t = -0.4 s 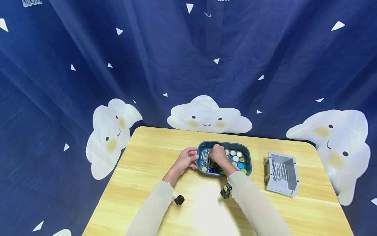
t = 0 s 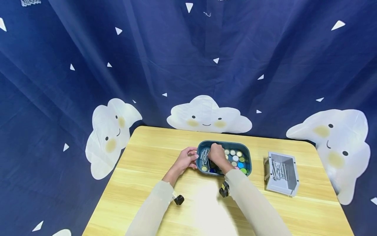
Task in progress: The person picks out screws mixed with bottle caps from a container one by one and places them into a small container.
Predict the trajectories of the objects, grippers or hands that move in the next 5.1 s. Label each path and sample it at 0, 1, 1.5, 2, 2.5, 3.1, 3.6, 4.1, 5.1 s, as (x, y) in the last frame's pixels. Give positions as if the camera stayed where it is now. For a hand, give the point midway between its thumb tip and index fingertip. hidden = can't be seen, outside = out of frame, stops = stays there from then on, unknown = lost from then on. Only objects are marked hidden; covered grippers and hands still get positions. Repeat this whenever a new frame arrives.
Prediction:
silver screw: hidden (215, 150) (229, 150) (252, 150) (271, 156) (276, 163) hidden hidden hidden
right hand: (210, 155) (216, 155) (230, 153) (253, 154) (272, 159) (279, 169) (279, 169) (278, 161) (226, 149)

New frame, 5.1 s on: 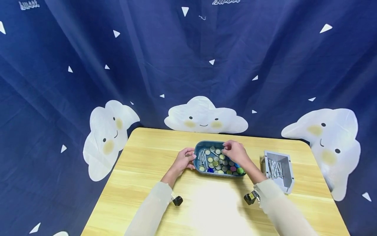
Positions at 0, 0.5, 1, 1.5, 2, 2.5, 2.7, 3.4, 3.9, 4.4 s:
silver screw: hidden hidden hidden hidden hidden (208, 152) (211, 149) (239, 146) (263, 149) (273, 158)
right hand: (223, 149) (207, 155) (204, 158) (206, 161) (206, 160) (209, 156) (213, 154) (240, 150) (264, 151) (275, 162)

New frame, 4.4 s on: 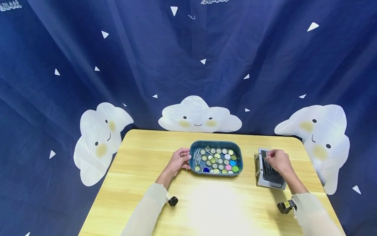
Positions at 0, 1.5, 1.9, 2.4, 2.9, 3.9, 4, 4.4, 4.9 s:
right hand: (268, 160) (267, 159) (257, 146) (223, 149) (211, 152) (208, 155) (208, 155) (209, 152) (216, 151)

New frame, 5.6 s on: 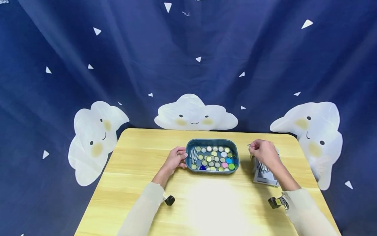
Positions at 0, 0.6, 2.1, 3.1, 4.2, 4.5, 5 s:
silver screw: (250, 146) (265, 156) hidden hidden hidden hidden hidden
right hand: (251, 149) (267, 159) (250, 146) (205, 155) (197, 161) (197, 161) (200, 155)

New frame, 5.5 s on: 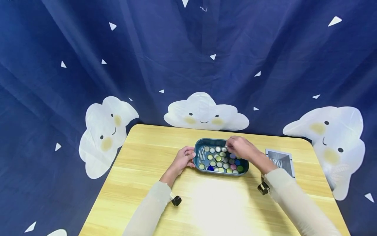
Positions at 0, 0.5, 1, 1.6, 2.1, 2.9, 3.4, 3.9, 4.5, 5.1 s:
silver screw: (226, 147) (253, 146) (272, 155) (276, 161) hidden hidden hidden hidden hidden hidden
right hand: (227, 148) (253, 147) (273, 157) (277, 165) (275, 166) (273, 157) (256, 145) (228, 152) (209, 157) (205, 158)

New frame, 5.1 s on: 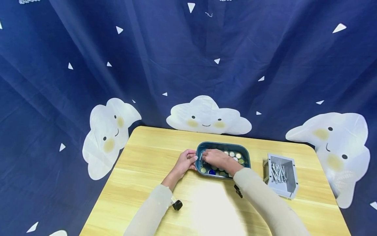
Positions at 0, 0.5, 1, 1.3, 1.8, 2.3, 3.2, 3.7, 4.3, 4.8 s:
silver screw: hidden hidden hidden hidden hidden (216, 151) (263, 155) (275, 158) (277, 166) hidden
right hand: (207, 161) (208, 164) (205, 161) (204, 160) (206, 156) (219, 154) (263, 156) (278, 159) (282, 170) (283, 171)

